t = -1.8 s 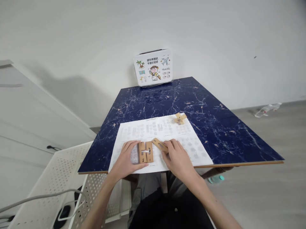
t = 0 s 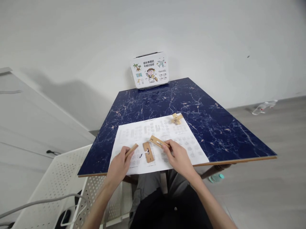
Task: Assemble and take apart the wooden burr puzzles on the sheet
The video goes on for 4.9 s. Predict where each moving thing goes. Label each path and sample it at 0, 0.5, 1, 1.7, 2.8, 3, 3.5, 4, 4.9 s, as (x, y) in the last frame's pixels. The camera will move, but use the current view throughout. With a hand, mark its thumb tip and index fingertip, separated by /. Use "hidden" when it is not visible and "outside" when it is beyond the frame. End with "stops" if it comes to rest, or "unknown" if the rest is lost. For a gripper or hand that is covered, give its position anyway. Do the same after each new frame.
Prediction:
slotted wooden puzzle slat: (131, 150) (144, 147) (145, 155) (149, 150) (128, 153) (136, 160) (137, 168) (139, 167) (129, 178)
slotted wooden puzzle slat: (159, 142) (151, 141) (145, 148) (144, 152) (128, 152) (137, 157) (139, 163) (142, 162) (132, 167)
slotted wooden puzzle slat: (148, 152) (148, 152) hidden hidden (147, 146) (141, 149) (135, 160) (144, 164) (135, 171)
left hand: (133, 153)/(131, 154) (145, 152)/(147, 158) (146, 155)/(144, 165) (147, 157)/(147, 166) (129, 155)/(130, 149) (133, 151)/(138, 149) (136, 154)/(144, 160) (137, 155)/(143, 165) (130, 159)/(129, 158)
right hand: (165, 146)/(164, 149) (156, 150)/(152, 146) (163, 159)/(149, 148) (161, 163)/(148, 151) (158, 147)/(153, 159) (153, 153)/(146, 145) (149, 164)/(139, 151) (147, 169)/(145, 150) (143, 173)/(136, 176)

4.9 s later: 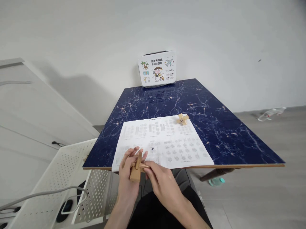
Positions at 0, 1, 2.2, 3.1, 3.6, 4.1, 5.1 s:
slotted wooden puzzle slat: (136, 172) (194, 128) stops
slotted wooden puzzle slat: (139, 162) (195, 128) stops
slotted wooden puzzle slat: (142, 166) (195, 128) stops
left hand: (136, 154)/(135, 153) (127, 144)/(125, 141) (127, 145)/(128, 144) stops
right hand: (148, 169)/(141, 171) (180, 144)/(178, 146) (183, 137)/(186, 143) (183, 138)/(186, 143) (183, 138)/(186, 144) (182, 138)/(186, 143) (170, 125)/(179, 119)

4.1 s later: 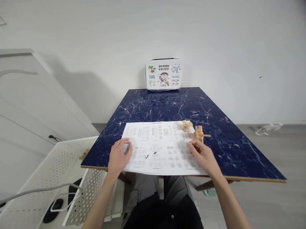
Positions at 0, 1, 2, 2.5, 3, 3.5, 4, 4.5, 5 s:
pale chunky wooden burr puzzle: (187, 126) (186, 127) (158, 157) (157, 154) (157, 156) (156, 155) (152, 160) (152, 155) (151, 151)
left hand: (130, 146)/(131, 145) (129, 147)/(130, 145) (165, 174)/(162, 145) (162, 164)/(161, 148) (159, 160)/(161, 156) (161, 162)/(161, 153) (148, 159)/(161, 163) (142, 149)/(159, 158) (145, 141)/(150, 153)
right hand: (188, 144)/(190, 149) (175, 129)/(184, 124) (166, 153)/(167, 165) (165, 156)/(162, 152) (165, 158)/(161, 154) (164, 156)/(163, 158) (158, 159)/(153, 154) (160, 157)/(156, 154) (161, 155)/(158, 153)

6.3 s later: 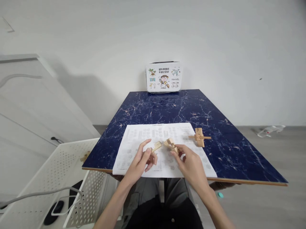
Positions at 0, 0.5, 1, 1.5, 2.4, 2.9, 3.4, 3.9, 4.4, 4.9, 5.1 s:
slotted wooden puzzle slat: (199, 137) (199, 137) (199, 137) (199, 137) (199, 137) (199, 137) (198, 133) (182, 136) (172, 147) (172, 150) (172, 151)
slotted wooden puzzle slat: (200, 137) (200, 137) (200, 137) (200, 137) (200, 137) (200, 137) (201, 136) (182, 136) (171, 147) stops
slotted wooden puzzle slat: (200, 138) (200, 138) (200, 138) (200, 138) (200, 138) (200, 138) (202, 137) (182, 136) (171, 147) stops
pale chunky wooden burr puzzle: (164, 146) (169, 146) (168, 147) (156, 134) (127, 128) stops
left hand: (150, 149)/(153, 142) (164, 149)/(160, 145) (176, 158)/(167, 138) (164, 138)/(156, 133) (139, 143)/(134, 138) (136, 146)/(133, 150) (135, 145)/(133, 149) (135, 145)/(133, 149) (155, 155)/(152, 144) (177, 166)/(176, 140) (177, 164)/(175, 140)
right hand: (174, 151)/(175, 149) (178, 148)/(180, 146) (180, 150)/(175, 146) (181, 149)/(179, 144) (181, 148)/(180, 145) (188, 146)/(188, 139) (187, 145)/(196, 132) (187, 145)/(186, 143) (180, 150)/(178, 154) (180, 150)/(176, 147) (179, 149)/(175, 147)

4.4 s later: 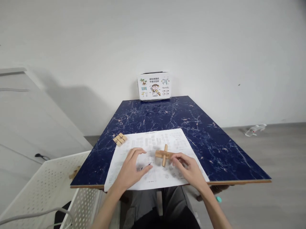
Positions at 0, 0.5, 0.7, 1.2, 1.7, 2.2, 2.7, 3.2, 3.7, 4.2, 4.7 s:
slotted wooden puzzle slat: (165, 155) (165, 159) (165, 159) (165, 160) (165, 162) (166, 163) (166, 163) (166, 164) (166, 165) (164, 161) (164, 161)
slotted wooden puzzle slat: (164, 155) (164, 157) (164, 157) (164, 158) (164, 159) (164, 158) (164, 159) (165, 159) (171, 155) (173, 149) (171, 152)
left hand: (149, 165)/(146, 154) (171, 174)/(169, 148) (172, 173)/(168, 148) (169, 175)/(166, 147) (165, 168)/(165, 150) (168, 173)/(165, 150) (169, 179)/(166, 150) (169, 181)/(167, 153) (168, 176)/(166, 150) (167, 171)/(163, 146) (167, 170)/(162, 146)
right hand: (173, 158)/(172, 162) (173, 157)/(169, 155) (172, 157)/(169, 155) (171, 158)/(169, 157) (171, 161)/(168, 156) (171, 161)/(168, 156) (170, 161)/(168, 157) (172, 162)/(170, 157) (178, 157)/(175, 153) (178, 151)/(178, 150) (177, 152)/(178, 149)

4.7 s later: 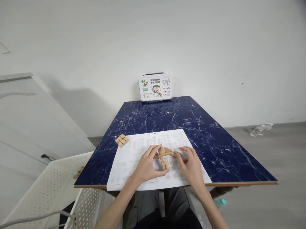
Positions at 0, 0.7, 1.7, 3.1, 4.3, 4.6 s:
slotted wooden puzzle slat: (164, 162) (168, 160) (166, 153) (170, 159) (171, 160) (169, 158)
slotted wooden puzzle slat: (165, 155) (169, 156) (167, 156) (167, 146) (167, 147) (164, 143)
left hand: (168, 171)/(163, 146) (171, 173)/(169, 147) (170, 158)/(169, 148) (166, 148)/(166, 146) (171, 145)/(168, 150) (167, 142)/(164, 146)
right hand: (178, 152)/(179, 149) (171, 163)/(168, 163) (171, 161)/(173, 168) (172, 163)/(173, 170) (174, 163)/(177, 171) (172, 161)/(175, 169)

